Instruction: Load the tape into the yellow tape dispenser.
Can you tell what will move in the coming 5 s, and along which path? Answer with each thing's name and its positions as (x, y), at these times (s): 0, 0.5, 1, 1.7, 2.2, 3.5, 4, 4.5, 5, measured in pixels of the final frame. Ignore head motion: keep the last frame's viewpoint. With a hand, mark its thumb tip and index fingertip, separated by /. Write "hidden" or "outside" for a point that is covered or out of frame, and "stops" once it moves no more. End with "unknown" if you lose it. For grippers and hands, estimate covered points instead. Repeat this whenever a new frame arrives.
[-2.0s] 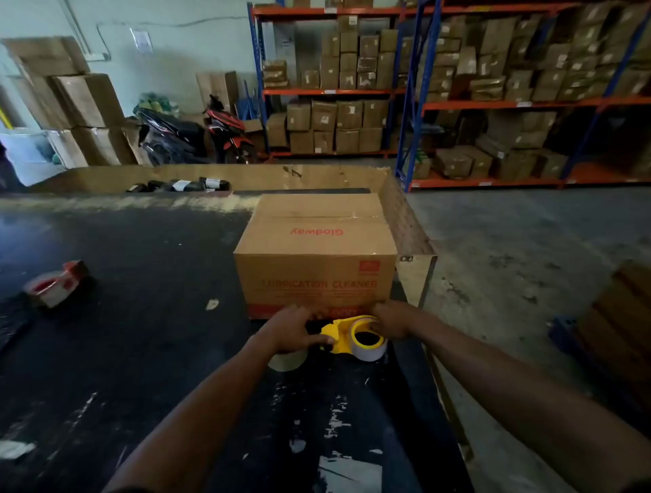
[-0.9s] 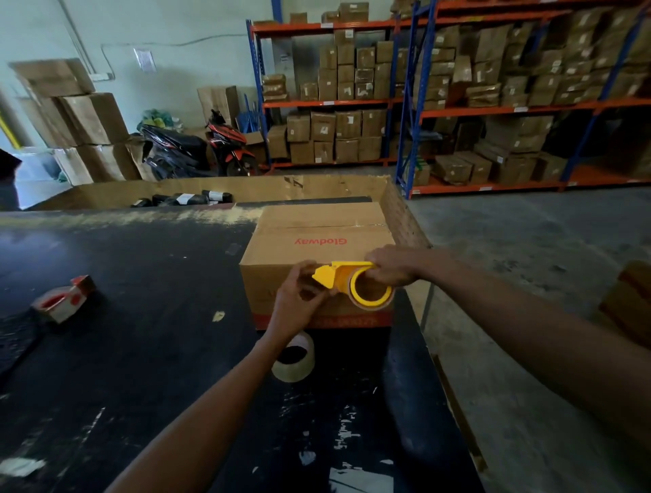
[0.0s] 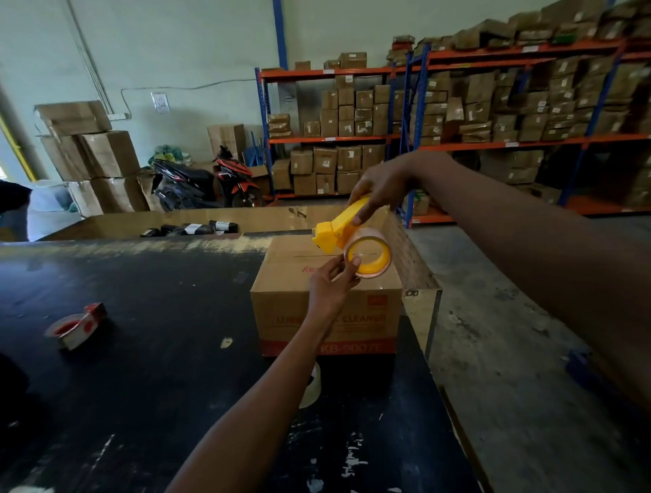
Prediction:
yellow tape dispenser: (346, 232) (350, 233) (342, 239) (343, 247) (335, 257) (326, 254) (340, 249) (344, 247) (351, 246)
empty white tape core: (367, 254) (377, 263) (381, 385) (380, 374) stops
clear packing tape roll: (308, 385) (308, 385) (308, 385) (308, 385) (299, 378) (335, 272) (355, 260) (358, 258) (366, 258)
left hand: (357, 258)/(354, 256) (363, 276)/(362, 272) (374, 380)/(367, 396) (369, 372)/(360, 385) (316, 391)/(291, 359) (357, 291)/(312, 250) (335, 284)/(322, 263) (327, 276)/(328, 268) (319, 255)/(317, 254)
right hand: (352, 220)/(346, 205) (347, 224)/(347, 207) (337, 222)/(347, 209) (334, 230)/(348, 220) (325, 239)/(343, 230) (334, 247)/(336, 244) (358, 250)/(344, 247) (363, 253)/(350, 249) (363, 249)/(351, 230)

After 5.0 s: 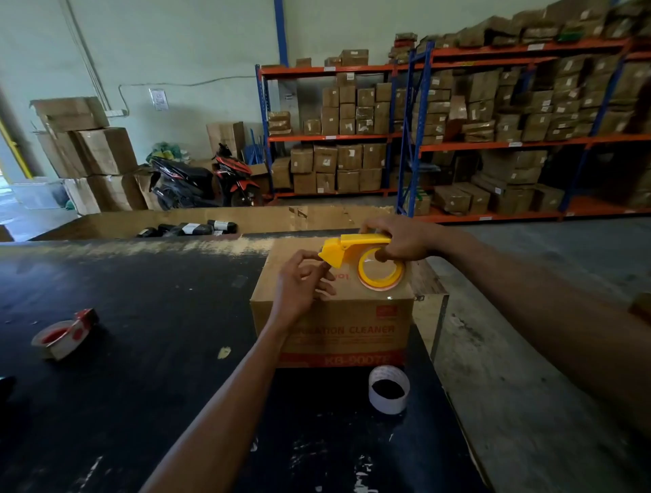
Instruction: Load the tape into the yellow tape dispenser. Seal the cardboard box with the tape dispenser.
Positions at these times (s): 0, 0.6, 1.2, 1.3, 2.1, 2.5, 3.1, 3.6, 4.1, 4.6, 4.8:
yellow tape dispenser: (360, 253) (368, 253) (380, 246) (380, 245) (374, 275) (368, 256) (374, 260) (371, 264) (370, 267) (376, 271) (374, 271)
clear packing tape roll: (380, 270) (390, 270) (399, 267) (400, 266) (380, 313) (373, 291) (381, 293) (386, 278) (386, 275) (389, 284) (386, 282)
left hand: (326, 263)/(324, 262) (343, 267)/(355, 270) (357, 265)/(366, 266) (360, 265)/(368, 266) (369, 265)/(373, 274) (368, 256)/(366, 261) (376, 245)/(375, 250) (375, 250)/(375, 248) (362, 262)/(371, 261) (366, 266)/(375, 251) (366, 261)/(375, 249)
right hand: (374, 257)/(360, 235) (384, 254)/(368, 227) (392, 253)/(380, 222) (392, 254)/(382, 223) (368, 282)/(388, 259) (360, 262)/(377, 235) (364, 260)/(387, 260) (368, 253)/(385, 249) (368, 253)/(383, 252) (367, 263)/(390, 265) (374, 250)/(389, 243)

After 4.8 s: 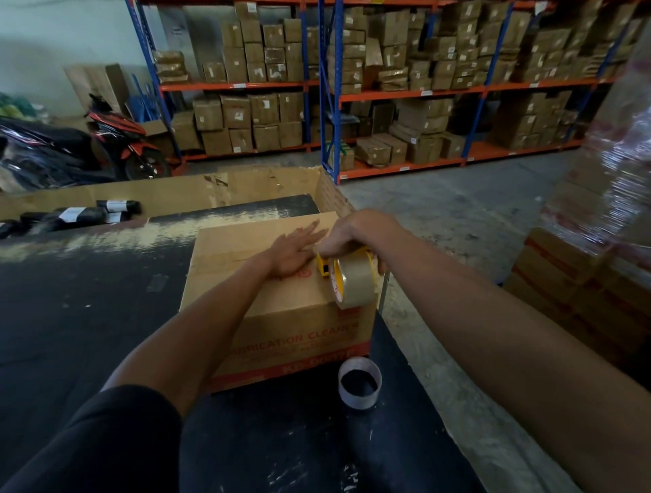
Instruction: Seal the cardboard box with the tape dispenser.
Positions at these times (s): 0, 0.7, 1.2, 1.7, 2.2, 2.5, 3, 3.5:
yellow tape dispenser: (335, 267) (349, 281) (349, 294) (349, 326) (352, 339) (346, 354) (320, 373) (263, 400)
clear packing tape roll: (352, 280) (360, 304) (363, 321) (373, 353) (371, 363) (369, 372) (348, 390) (288, 415)
left hand: (318, 248)/(325, 230) (325, 260)/(325, 236) (335, 267)/(343, 247) (347, 278)/(337, 241) (350, 279)/(334, 240) (334, 262)/(324, 245) (230, 280)/(221, 267) (218, 293)/(210, 276)
right hand: (334, 244)/(347, 230) (329, 279)/(356, 258) (336, 296)/(367, 284) (349, 318)/(359, 299) (353, 340)/(360, 342) (362, 361)/(356, 351) (334, 376)/(322, 370) (276, 401)/(275, 388)

